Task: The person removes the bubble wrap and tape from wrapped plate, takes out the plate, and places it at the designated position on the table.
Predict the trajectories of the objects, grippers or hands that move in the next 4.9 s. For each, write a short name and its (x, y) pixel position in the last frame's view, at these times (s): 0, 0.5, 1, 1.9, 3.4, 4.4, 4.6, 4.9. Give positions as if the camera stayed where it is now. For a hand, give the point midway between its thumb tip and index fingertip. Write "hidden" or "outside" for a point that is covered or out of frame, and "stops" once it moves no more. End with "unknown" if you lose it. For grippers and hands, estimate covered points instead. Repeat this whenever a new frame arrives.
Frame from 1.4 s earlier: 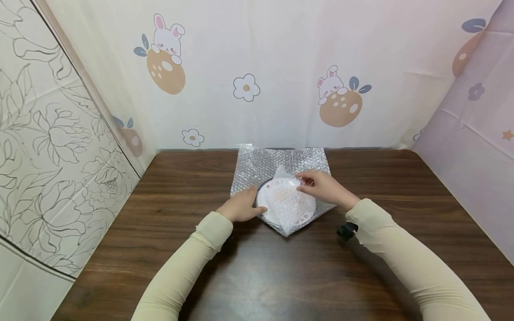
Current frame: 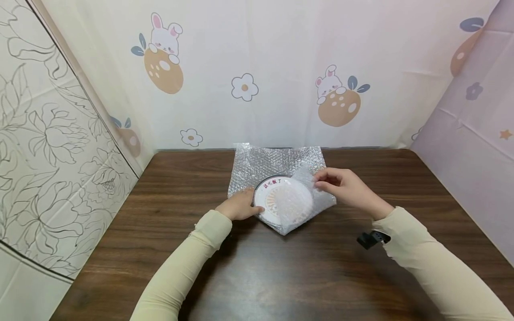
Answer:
clear bubble wrap sheet: (281, 183) (281, 184) (283, 185) (285, 190) stops
right hand: (324, 185) (336, 186) (335, 204) (331, 228) (334, 224) (322, 201) stops

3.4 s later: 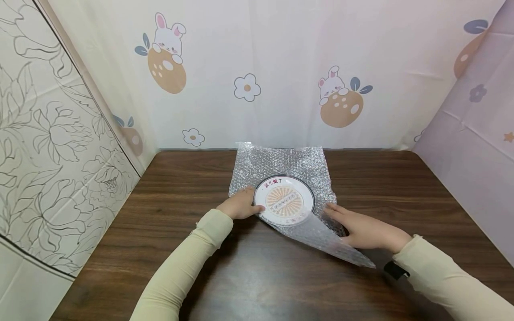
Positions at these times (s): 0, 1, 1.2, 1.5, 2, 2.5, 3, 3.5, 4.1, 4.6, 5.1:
clear bubble wrap sheet: (287, 193) (286, 193) (286, 193) (286, 193) (286, 194) (287, 195) (286, 196) (287, 198) (287, 202) (287, 206) (287, 209)
right hand: (336, 225) (323, 201) stops

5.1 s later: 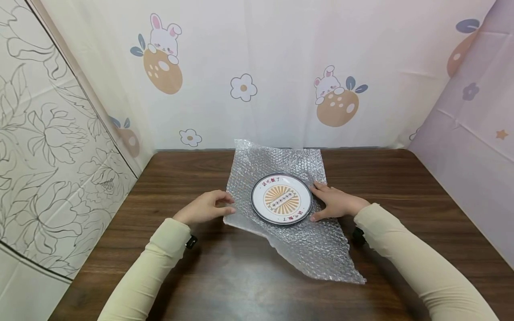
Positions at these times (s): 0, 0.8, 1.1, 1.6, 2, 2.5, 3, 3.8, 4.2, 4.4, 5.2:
left hand: (242, 209) (256, 213) (257, 216) (258, 217) (260, 211) unknown

